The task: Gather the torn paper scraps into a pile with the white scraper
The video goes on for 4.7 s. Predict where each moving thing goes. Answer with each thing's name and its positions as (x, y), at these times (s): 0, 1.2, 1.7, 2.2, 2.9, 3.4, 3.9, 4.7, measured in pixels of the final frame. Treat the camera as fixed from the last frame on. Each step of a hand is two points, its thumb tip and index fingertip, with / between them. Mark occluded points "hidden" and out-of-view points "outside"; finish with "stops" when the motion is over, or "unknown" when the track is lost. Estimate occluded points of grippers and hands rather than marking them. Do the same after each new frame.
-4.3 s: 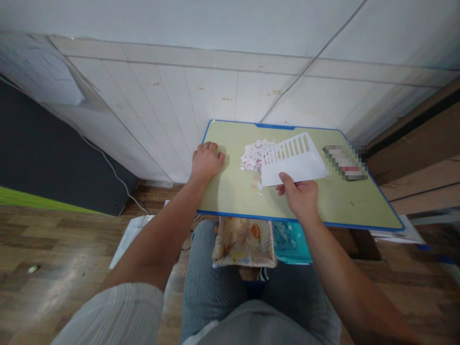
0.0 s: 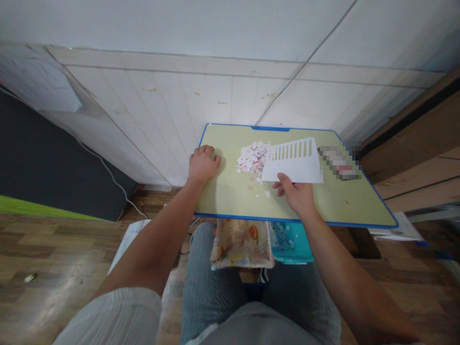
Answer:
white slotted plastic scraper: (293, 162) (304, 169) (306, 169) (297, 166) (297, 170) (308, 171) (308, 176) (316, 191)
right hand: (278, 174)/(278, 184) (288, 181)/(288, 195) (289, 180)/(288, 193) (281, 176)/(281, 189) (286, 182)/(290, 194) (293, 183)/(293, 196) (294, 188)/(294, 201) (300, 201)/(303, 211)

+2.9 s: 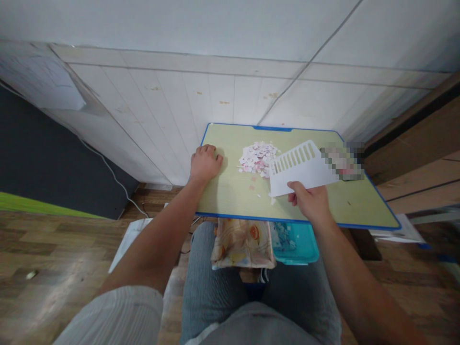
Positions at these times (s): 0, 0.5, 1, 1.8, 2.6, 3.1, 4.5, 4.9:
white slotted plastic scraper: (299, 171) (311, 171) (311, 176) (318, 191) (328, 194) (336, 197) hidden (331, 193)
right hand: (288, 182)/(291, 194) (295, 183)/(295, 196) (296, 188)/(295, 201) (302, 201)/(304, 211) (310, 204)/(313, 216) (317, 207)/(321, 212) unknown

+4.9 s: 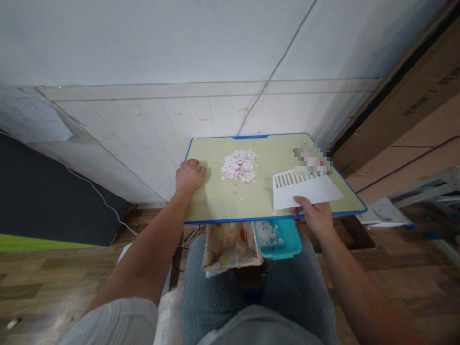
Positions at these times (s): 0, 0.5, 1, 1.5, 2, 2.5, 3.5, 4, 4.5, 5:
white slotted plastic scraper: (303, 189) (302, 191) (300, 191) (297, 170) (256, 196) (255, 189) (245, 213) (248, 200) (247, 240) (246, 237)
right hand: (292, 197)/(295, 200) (294, 199)/(297, 203) (293, 200)/(297, 203) (291, 183)/(291, 187) (266, 199)/(262, 203) (262, 194)/(259, 198) (257, 215)/(245, 206) (258, 205)/(244, 199) (259, 240)/(243, 228) (257, 236)/(243, 225)

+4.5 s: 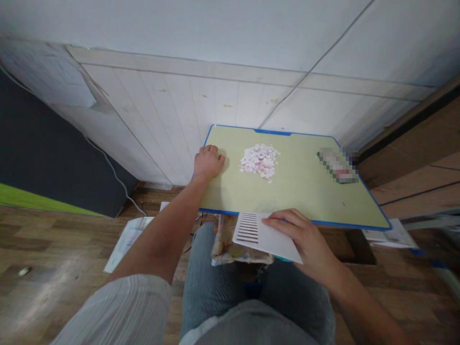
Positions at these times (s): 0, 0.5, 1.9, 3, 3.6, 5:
white slotted plastic scraper: (264, 236) (262, 232) (246, 153) (272, 163) (313, 169) (323, 182)
pile of torn paper scraps: (259, 161) (259, 161) (259, 161) (267, 149) (266, 163) (266, 163)
left hand: (221, 156)/(218, 152) (220, 156)/(217, 152) (200, 153)/(205, 145) (209, 154)/(213, 151) (228, 169)/(226, 164) (235, 143)/(237, 141)
right hand: (276, 238)/(261, 223) (273, 232)/(260, 219) (238, 165)/(238, 169) (264, 171)/(265, 178) (296, 175)/(296, 180) (306, 194)/(309, 207)

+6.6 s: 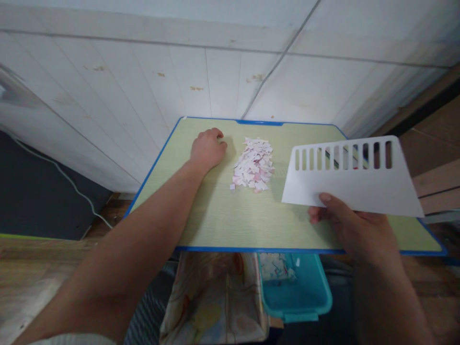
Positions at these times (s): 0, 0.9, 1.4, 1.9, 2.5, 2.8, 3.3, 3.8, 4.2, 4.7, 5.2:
white slotted plastic scraper: hidden (318, 152) (308, 153) (319, 151) (323, 154) (332, 160) (336, 172) (340, 176) (352, 191) (364, 195) (353, 196)

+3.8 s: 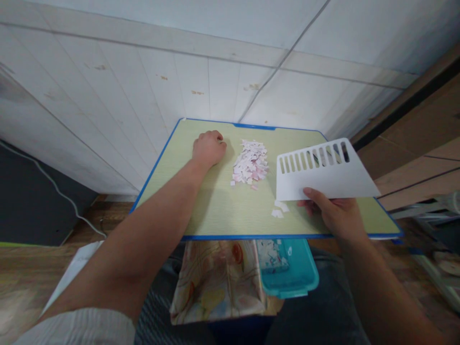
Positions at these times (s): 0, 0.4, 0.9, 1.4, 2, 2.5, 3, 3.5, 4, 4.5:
white slotted plastic scraper: (323, 172) (333, 185) (342, 189) (334, 189) (323, 183) (325, 192) (322, 191) (295, 166) (288, 157) (276, 161)
pile of torn paper scraps: (251, 163) (251, 163) (251, 163) (251, 163) (251, 163) (251, 163) (251, 163) (246, 165) (242, 165) (238, 172)
right hand: (303, 189)/(310, 201) (311, 198)/(318, 206) (318, 204)/(324, 204) (312, 204)/(318, 212) (303, 200)/(308, 215) (308, 204)/(315, 207) (306, 203)/(314, 211) (273, 179)/(278, 189) (270, 173)/(273, 186) (255, 176)/(263, 189)

